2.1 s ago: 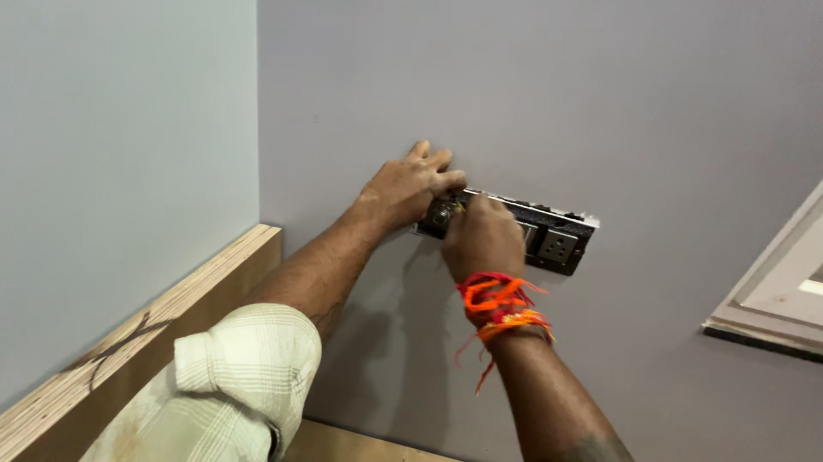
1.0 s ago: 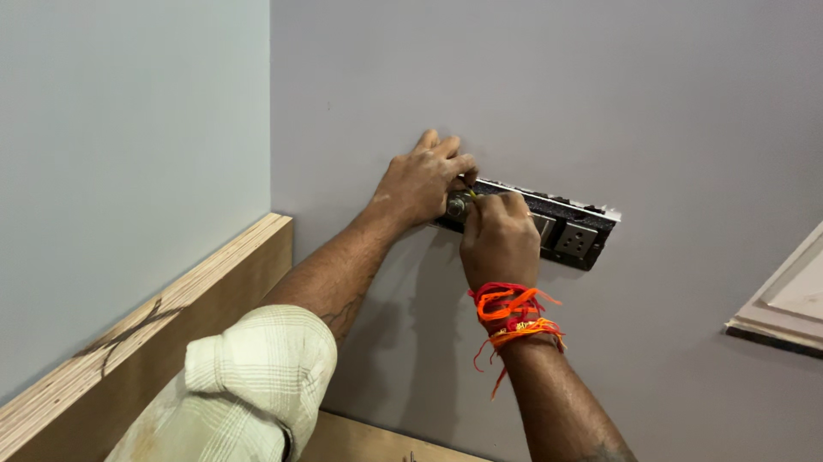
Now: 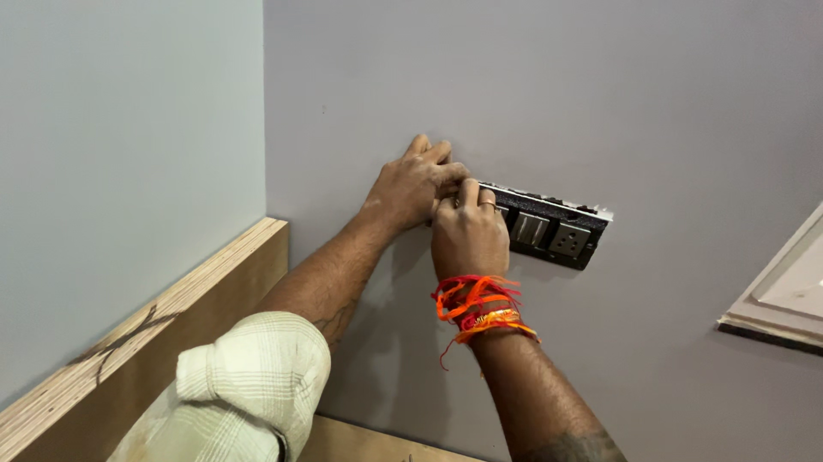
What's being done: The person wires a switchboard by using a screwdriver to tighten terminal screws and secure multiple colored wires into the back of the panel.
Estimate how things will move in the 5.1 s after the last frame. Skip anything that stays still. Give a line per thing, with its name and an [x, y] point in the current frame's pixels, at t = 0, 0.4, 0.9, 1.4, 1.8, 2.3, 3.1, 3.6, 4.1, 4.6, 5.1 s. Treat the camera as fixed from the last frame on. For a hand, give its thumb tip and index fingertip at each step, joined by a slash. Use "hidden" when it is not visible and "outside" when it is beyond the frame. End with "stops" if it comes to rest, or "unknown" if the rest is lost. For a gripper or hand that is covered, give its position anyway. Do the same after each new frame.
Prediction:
right hand: [443, 207]/[452, 199] [448, 204]/[452, 190] [451, 209]/[473, 201] [461, 214]/[468, 202] [453, 208]/[459, 193] [451, 204]/[461, 181] [458, 213]/[467, 198] [442, 208]/[447, 200] [446, 210]/[465, 198] [448, 210]/[457, 204] [447, 201]/[451, 188]

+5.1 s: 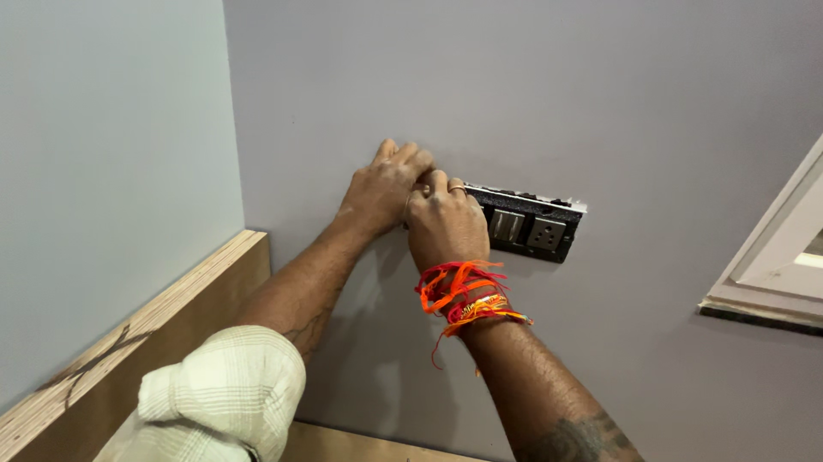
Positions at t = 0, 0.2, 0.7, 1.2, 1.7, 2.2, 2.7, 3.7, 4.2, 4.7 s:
black switchboard panel: [495, 218] [500, 215] [495, 218] [493, 218] [495, 212] [476, 221] stops
yellow tester screwdriver: hidden hidden hidden hidden hidden [535, 224] [529, 243] [516, 242] stops
left hand: [428, 187]/[431, 172] [415, 193]/[439, 178] [420, 190]/[438, 181] [417, 197]/[427, 173] [419, 204]/[421, 181] [426, 189]/[414, 186] stops
right hand: [422, 204]/[426, 191] [434, 219]/[446, 207] [435, 215]/[440, 206] [422, 212]/[426, 196] [426, 206]/[429, 199] [532, 232]/[549, 217] [513, 255]/[541, 197] [512, 256]/[541, 198] [512, 259]/[535, 211] [510, 262]/[537, 212]

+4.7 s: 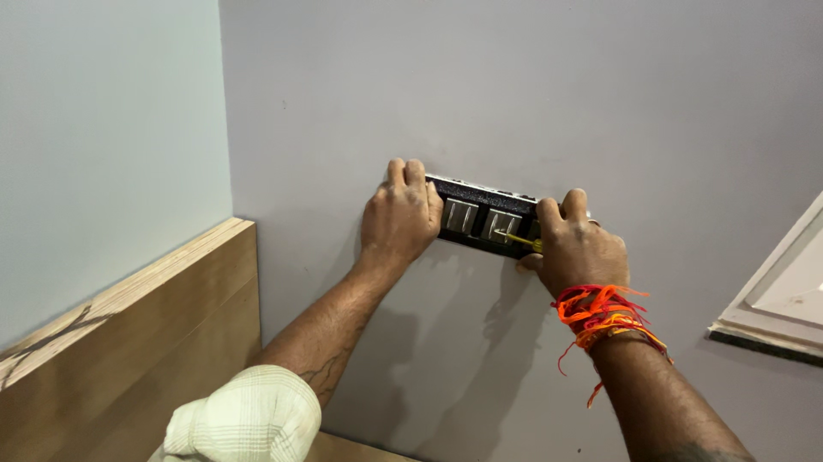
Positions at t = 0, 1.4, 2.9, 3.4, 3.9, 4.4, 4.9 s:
left hand: [432, 184]/[414, 179] [433, 171]/[413, 181] [436, 170]/[411, 190] [430, 176]/[411, 195] [434, 181]/[411, 202] [432, 173]/[414, 191] [426, 165]/[410, 185]

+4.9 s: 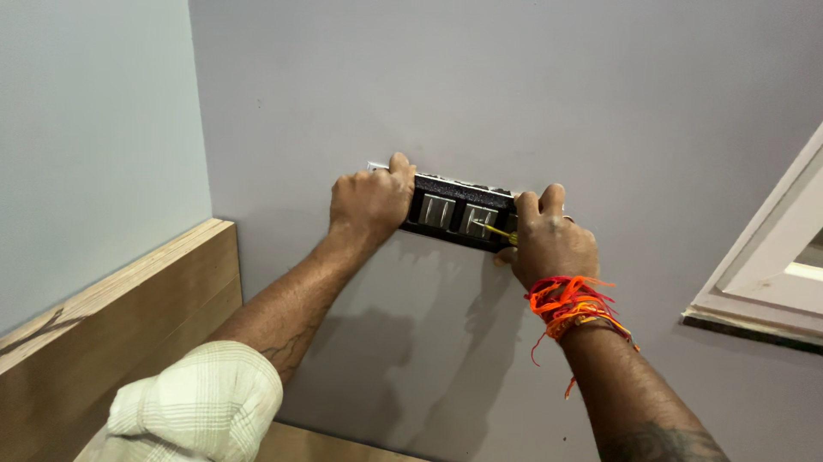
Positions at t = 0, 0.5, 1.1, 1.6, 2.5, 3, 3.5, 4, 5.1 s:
black switchboard panel: [460, 213] [462, 213] [461, 213] [460, 214] [462, 215] [460, 220] [446, 248] [441, 315] [369, 337]
yellow tester screwdriver: [509, 236] [510, 237] [510, 238] [510, 239] [510, 237] [510, 238] [517, 283] [487, 344] [450, 394]
left hand: [407, 164]/[392, 184] [410, 184]/[396, 189] [410, 176]/[394, 186] [411, 172]/[394, 185] [422, 315]/[406, 324] outside [454, 450]/[438, 428] [439, 412]/[430, 393] [360, 356]/[365, 335]
right hand: [497, 261]/[526, 207] [499, 260]/[529, 207] [498, 260]/[527, 201] [497, 261]/[527, 204] [500, 262]/[529, 207] [500, 267]/[526, 206] [500, 274]/[529, 265] [497, 327]/[503, 339] [452, 365]/[458, 378]

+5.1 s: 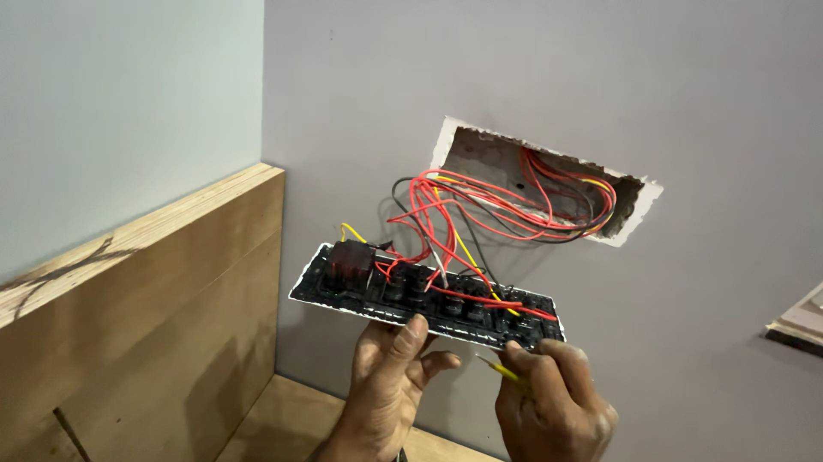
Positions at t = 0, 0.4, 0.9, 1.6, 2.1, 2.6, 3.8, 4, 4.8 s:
black switchboard panel: [428, 299] [360, 272] [393, 323] [404, 320] [466, 401] [473, 450] [450, 459] [442, 448] [438, 437]
yellow tester screwdriver: [509, 373] [467, 333] [465, 272] [463, 201] [590, 356] outside [493, 304] [497, 374] [506, 454]
bundle of red, yellow and black wires: [469, 208] [469, 208] [469, 208] [433, 194] [495, 270] [525, 277] [497, 281] [491, 290] [488, 269]
left hand: [421, 320]/[425, 296] [376, 312]/[374, 282] [410, 376]/[415, 339] [390, 342]/[395, 336] [441, 440]/[461, 383] outside/[496, 428] outside/[462, 437] outside/[448, 433] outside
right hand: [514, 343]/[521, 359] [452, 319]/[465, 321] [533, 363]/[535, 367] [427, 218]/[432, 215] [538, 359]/[532, 348] outside/[594, 444] [462, 310]/[476, 317] [455, 378]/[474, 390] outside

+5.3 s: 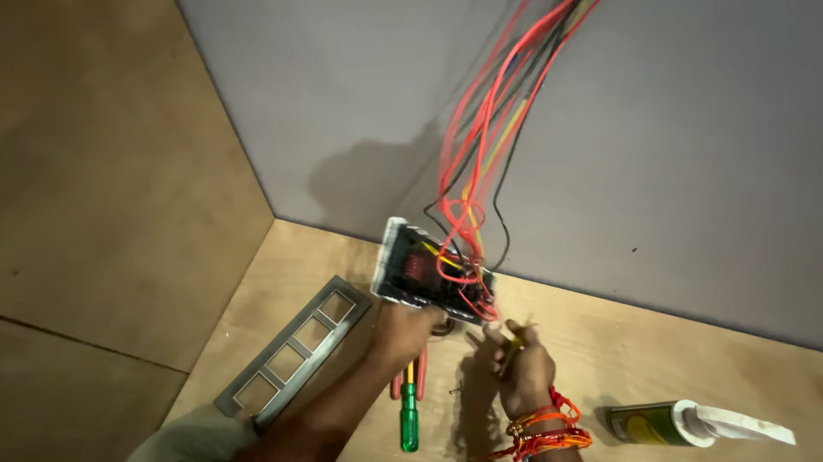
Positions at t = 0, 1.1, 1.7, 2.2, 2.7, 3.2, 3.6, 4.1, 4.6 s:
black switchboard panel: [435, 272] [453, 297] [453, 299] [461, 298] [442, 267] [451, 261] [449, 261] [454, 266] [453, 267]
yellow tester screwdriver: [513, 348] [523, 318] [522, 323] [588, 275] [558, 289] [564, 299] [555, 302] [554, 302] [554, 296]
left hand: [442, 317]/[438, 301] [452, 310]/[458, 261] [421, 317]/[449, 267] [455, 316]/[456, 297] [439, 294]/[447, 275] [444, 287]/[444, 263] [443, 287]/[448, 267] [448, 295]/[455, 275] [449, 295]/[456, 275]
right hand: [537, 325]/[508, 320] [518, 323]/[526, 315] [526, 330]/[533, 325] [612, 266]/[606, 275] [540, 285]/[547, 274] [555, 298]/[589, 291] [549, 301]/[577, 296] [549, 300]/[577, 296] [547, 293]/[572, 290]

